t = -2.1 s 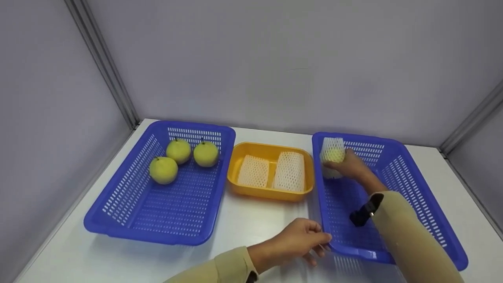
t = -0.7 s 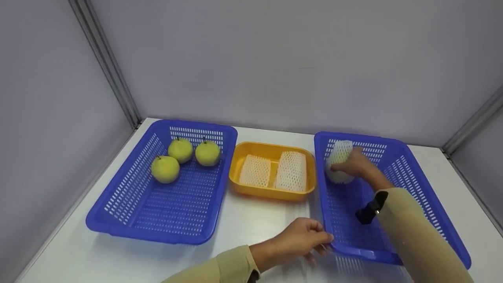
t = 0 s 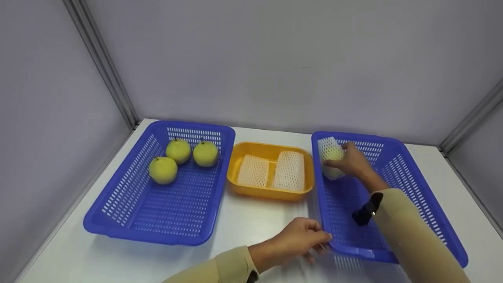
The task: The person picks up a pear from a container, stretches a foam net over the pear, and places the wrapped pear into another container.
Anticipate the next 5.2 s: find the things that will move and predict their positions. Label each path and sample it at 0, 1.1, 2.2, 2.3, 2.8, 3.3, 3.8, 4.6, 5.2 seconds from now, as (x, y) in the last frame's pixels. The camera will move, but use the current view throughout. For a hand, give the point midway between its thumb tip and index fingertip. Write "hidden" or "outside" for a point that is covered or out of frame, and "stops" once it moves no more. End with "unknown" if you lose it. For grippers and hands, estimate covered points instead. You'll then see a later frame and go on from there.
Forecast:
left hand: (328, 237) (310, 222) (169, 120) (161, 125) (162, 141) (163, 153) (170, 161) (173, 164) (173, 156)
right hand: (334, 153) (331, 134) (253, 168) (244, 177) (216, 220) (206, 231) (205, 233) stops

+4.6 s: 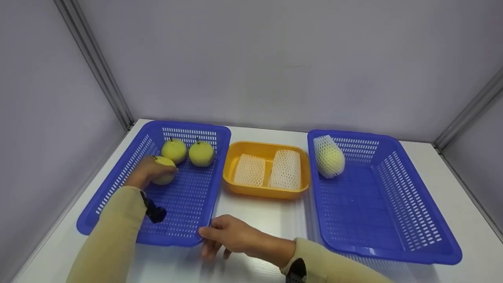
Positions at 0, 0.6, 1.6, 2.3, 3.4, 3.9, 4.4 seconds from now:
yellow-green pear: (163, 171) (160, 163) (172, 143) (216, 178) (258, 230) (264, 240) (264, 240)
left hand: (169, 164) (168, 156) (183, 141) (220, 169) (260, 222) (263, 234) (264, 233)
right hand: (202, 235) (202, 235) (220, 220) (248, 184) (263, 225) (267, 236) (268, 234)

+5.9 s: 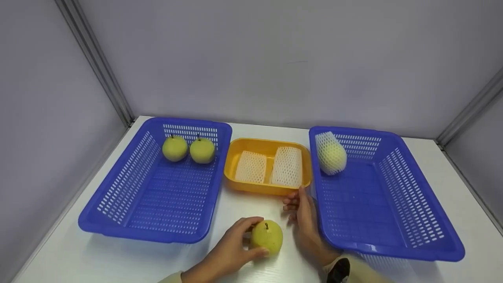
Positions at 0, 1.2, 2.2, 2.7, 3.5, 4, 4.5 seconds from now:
white foam net sleeve: (251, 167) (251, 167) (251, 167) (255, 167) (261, 160) (260, 145) (270, 145)
left hand: (268, 233) (261, 182) (252, 160) (248, 164) (255, 157) (252, 147) (261, 147)
right hand: (295, 190) (296, 188) (296, 189) (296, 189) (295, 190) (290, 198) (280, 204)

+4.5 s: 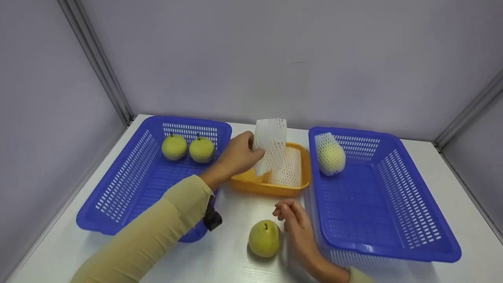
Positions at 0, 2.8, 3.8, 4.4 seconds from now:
white foam net sleeve: (270, 145) (276, 209) (268, 228) (261, 227)
left hand: (260, 148) (258, 184) (255, 214) (254, 219)
right hand: (279, 204) (274, 220) (277, 221) (280, 221)

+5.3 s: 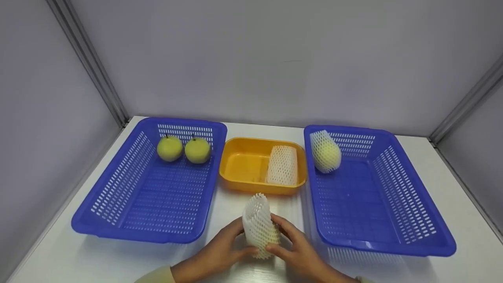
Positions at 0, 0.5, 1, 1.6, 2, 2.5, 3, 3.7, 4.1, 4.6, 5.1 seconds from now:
yellow-green pear: (263, 237) (262, 239) (262, 239) (262, 239) (262, 238) (262, 238) (261, 238) (262, 213) (271, 192) (276, 190) (276, 187)
white foam net sleeve: (260, 226) (262, 231) (261, 235) (262, 237) (262, 238) (262, 237) (261, 238) (262, 211) (271, 191) (276, 187) (276, 185)
left hand: (261, 229) (261, 234) (257, 235) (261, 234) (261, 235) (262, 233) (262, 233) (260, 206) (263, 189) (269, 187) (265, 185)
right hand: (268, 227) (268, 233) (268, 234) (266, 231) (265, 234) (266, 232) (264, 233) (268, 209) (281, 192) (288, 187) (291, 187)

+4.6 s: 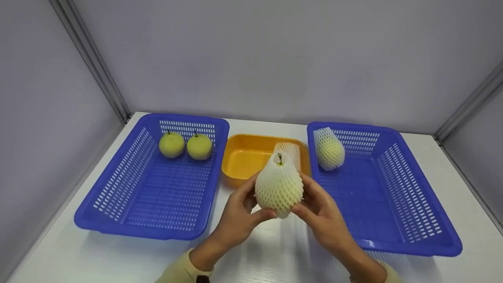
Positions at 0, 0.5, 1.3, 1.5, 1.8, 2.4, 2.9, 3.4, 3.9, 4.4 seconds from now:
left hand: (271, 185) (268, 182) (266, 177) (270, 183) (266, 179) (267, 180) (265, 177) (263, 175) (269, 180) (269, 179)

